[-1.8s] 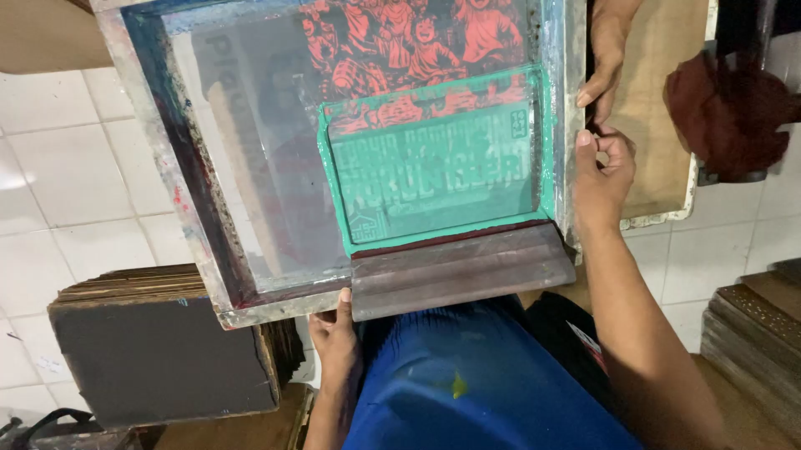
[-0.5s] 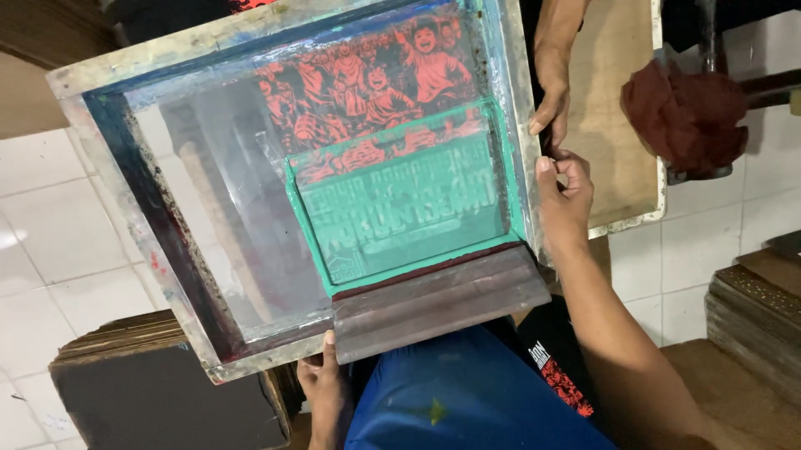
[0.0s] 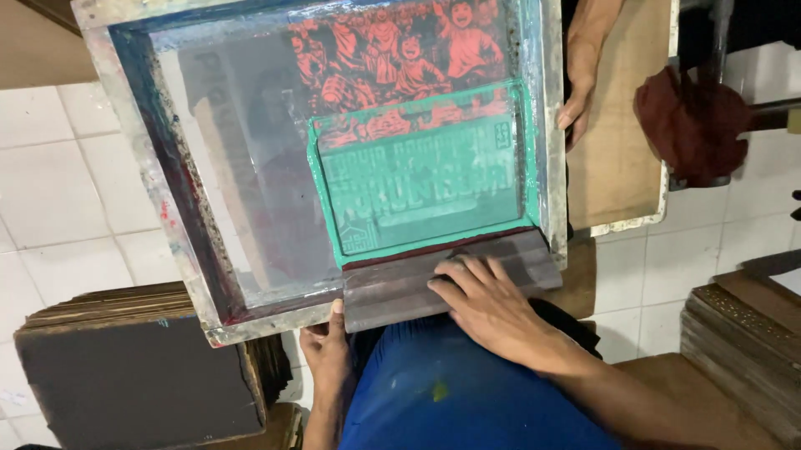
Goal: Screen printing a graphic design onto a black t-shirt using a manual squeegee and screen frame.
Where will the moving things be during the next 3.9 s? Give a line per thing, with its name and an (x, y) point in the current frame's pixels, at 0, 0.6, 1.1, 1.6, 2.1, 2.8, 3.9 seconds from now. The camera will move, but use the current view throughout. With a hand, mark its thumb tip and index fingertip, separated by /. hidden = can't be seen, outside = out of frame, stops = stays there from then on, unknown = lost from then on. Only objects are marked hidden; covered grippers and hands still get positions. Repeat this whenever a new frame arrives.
screen printing frame with green ink: (335, 148) (367, 136) (359, 140) (351, 147) (338, 148) (357, 141) (367, 143)
wooden squeegee: (451, 279) (464, 251) (442, 153) (429, 170) (432, 152) (436, 130) (454, 282)
left hand: (336, 302)/(340, 297) (348, 301)/(332, 298) (337, 305)/(328, 302) (336, 305)/(331, 306) (333, 303)/(337, 324) (337, 305)/(335, 309) (321, 315)/(285, 328)
right hand: (457, 308)/(433, 284) (462, 263)/(459, 254) (439, 167)/(430, 144) (430, 168)/(418, 162) (444, 169)/(432, 144) (443, 141)/(418, 122) (459, 302)/(443, 280)

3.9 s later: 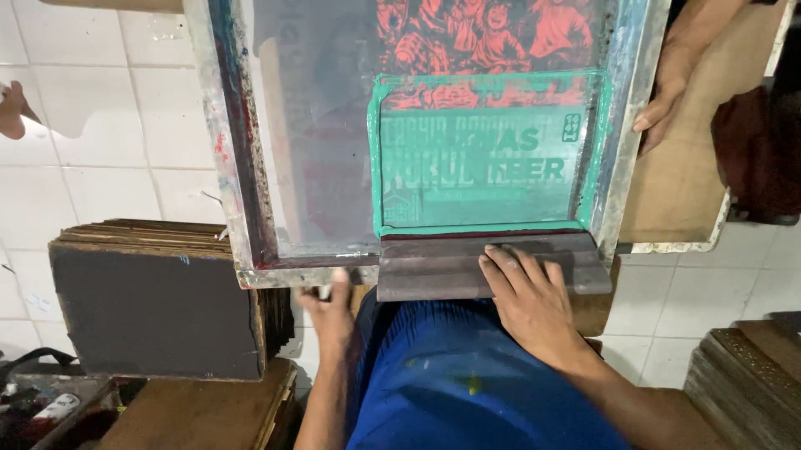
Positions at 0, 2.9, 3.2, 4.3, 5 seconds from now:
screen printing frame with green ink: (425, 112) (217, 192) (366, 86) (376, 77) (395, 83)
wooden squeegee: (491, 267) (391, 322) (457, 243) (459, 232) (462, 230)
left hand: (350, 276)/(310, 282) (133, 340)/(158, 362) (201, 193)/(203, 227) (216, 175)/(223, 203) (220, 179)/(223, 216)
right hand: (492, 289)/(481, 263) (519, 222)/(490, 209) (593, 215)/(594, 192) (586, 214)/(592, 191) (581, 221)/(591, 194)

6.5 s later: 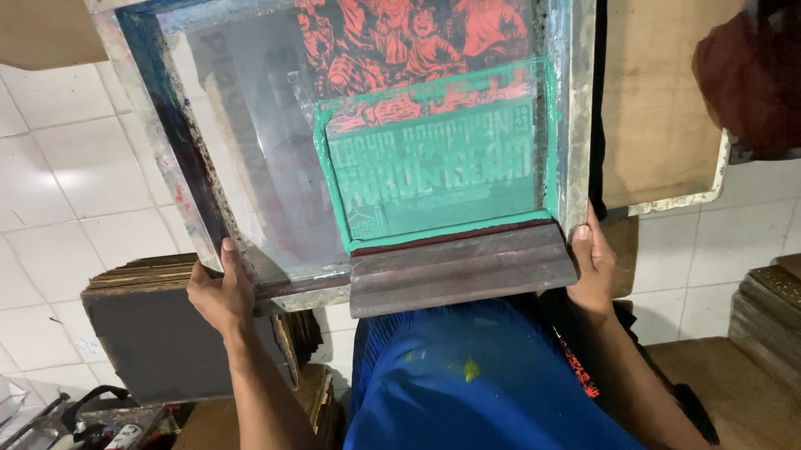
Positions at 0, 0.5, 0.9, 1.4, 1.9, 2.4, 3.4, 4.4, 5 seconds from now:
screen printing frame with green ink: (365, 129) (356, 133) (357, 125) (348, 123) (345, 127) (347, 125) (374, 123) (368, 133) (378, 117)
wooden squeegee: (461, 269) (461, 269) (461, 269) (461, 269) (461, 269) (461, 269) (461, 269) (461, 269) (465, 249)
left hand: (232, 242)/(233, 268) (235, 269)/(170, 263) (292, 288)/(320, 273) (322, 288)/(338, 308) (321, 288)/(333, 310) (320, 291)/(327, 297) (332, 290)/(328, 315) (329, 288)/(313, 316) (345, 290)/(339, 287)
right hand: (581, 236)/(585, 210) (577, 234)/(584, 205) (596, 95)/(593, 88) (590, 77)/(581, 121) (591, 79)/(583, 121) (590, 80)/(590, 129) (600, 76)/(601, 129) (600, 101)/(619, 84) (469, 269)/(452, 250)

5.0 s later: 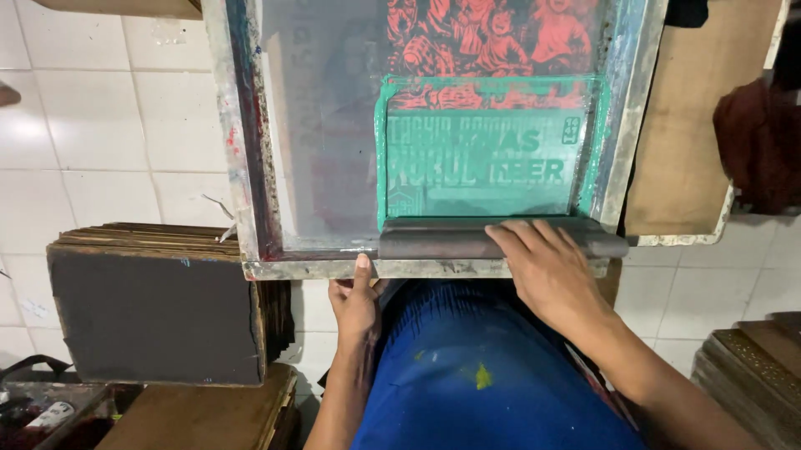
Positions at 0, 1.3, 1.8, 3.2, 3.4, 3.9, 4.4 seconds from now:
screen printing frame with green ink: (428, 106) (422, 108) (408, 109) (427, 110) (429, 106) (420, 106) (413, 104)
wooden squeegee: (501, 239) (513, 58) (506, 109) (499, 214) (499, 244) (489, 262) (480, 265)
left hand: (364, 269)/(356, 267) (355, 261)/(351, 267) (352, 259)/(342, 284) (363, 260)/(356, 267) (363, 260)/(353, 261) (271, 237)/(194, 254) (250, 194)/(244, 214)
right hand: (507, 256)/(493, 235) (509, 78)/(528, 60) (518, 107)/(495, 94) (499, 215)/(486, 203) (498, 245)/(485, 235) (501, 291)/(501, 259) (603, 240)/(593, 242)

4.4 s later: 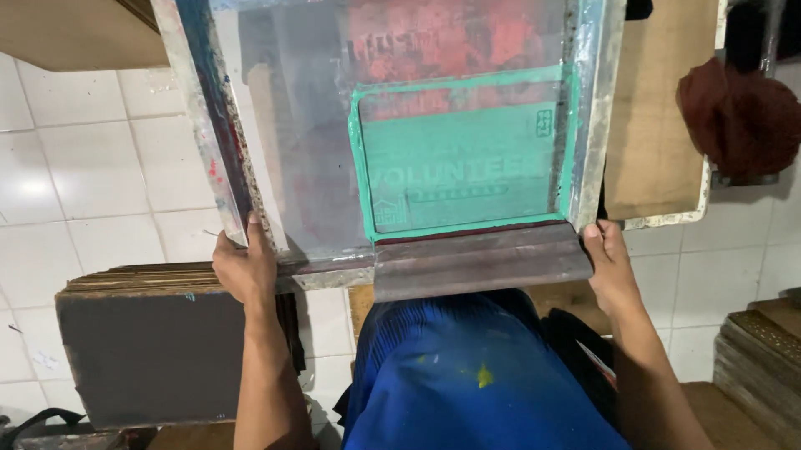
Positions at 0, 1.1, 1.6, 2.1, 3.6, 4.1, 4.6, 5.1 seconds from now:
screen printing frame with green ink: (398, 115) (305, 442) outside (270, 297) (449, 111) (442, 109) (444, 124) (450, 117)
wooden squeegee: (481, 261) outside outside (448, 370) (539, 241) (539, 239) (531, 245) (531, 241)
right hand: (596, 224)/(587, 228) (500, 317)/(478, 294) (517, 357)/(485, 326) (544, 275)/(523, 247) (638, 218)/(634, 199) (636, 220)/(634, 197) (624, 232)/(630, 206) (623, 221)/(631, 196)

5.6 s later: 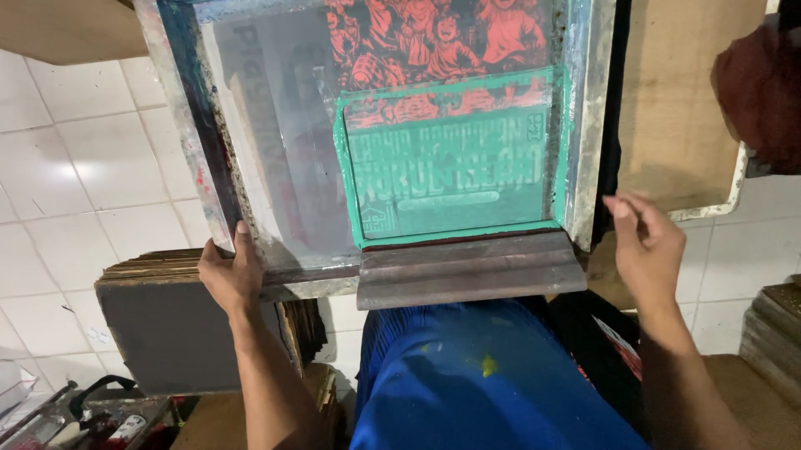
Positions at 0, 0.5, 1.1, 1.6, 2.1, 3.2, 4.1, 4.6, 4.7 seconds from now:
screen printing frame with green ink: (388, 125) (384, 126) (389, 121) (383, 127) (363, 123) (393, 125) (382, 127) (364, 130) (363, 129)
left hand: (242, 226)/(236, 261) (240, 230)/(241, 253) (242, 229)/(239, 244) (246, 230)/(234, 240) (278, 275)/(300, 283) (346, 279)/(344, 296) (353, 295)/(348, 296) (346, 279)/(343, 300) (347, 279)/(327, 287)
right hand: (617, 206)/(612, 194) (604, 139)/(586, 151) (603, 140)/(592, 164) (603, 141)/(591, 166) (598, 144)/(607, 106) (605, 149)/(611, 105) (605, 142)/(610, 102) (502, 255)/(506, 201) (466, 325)/(440, 281)

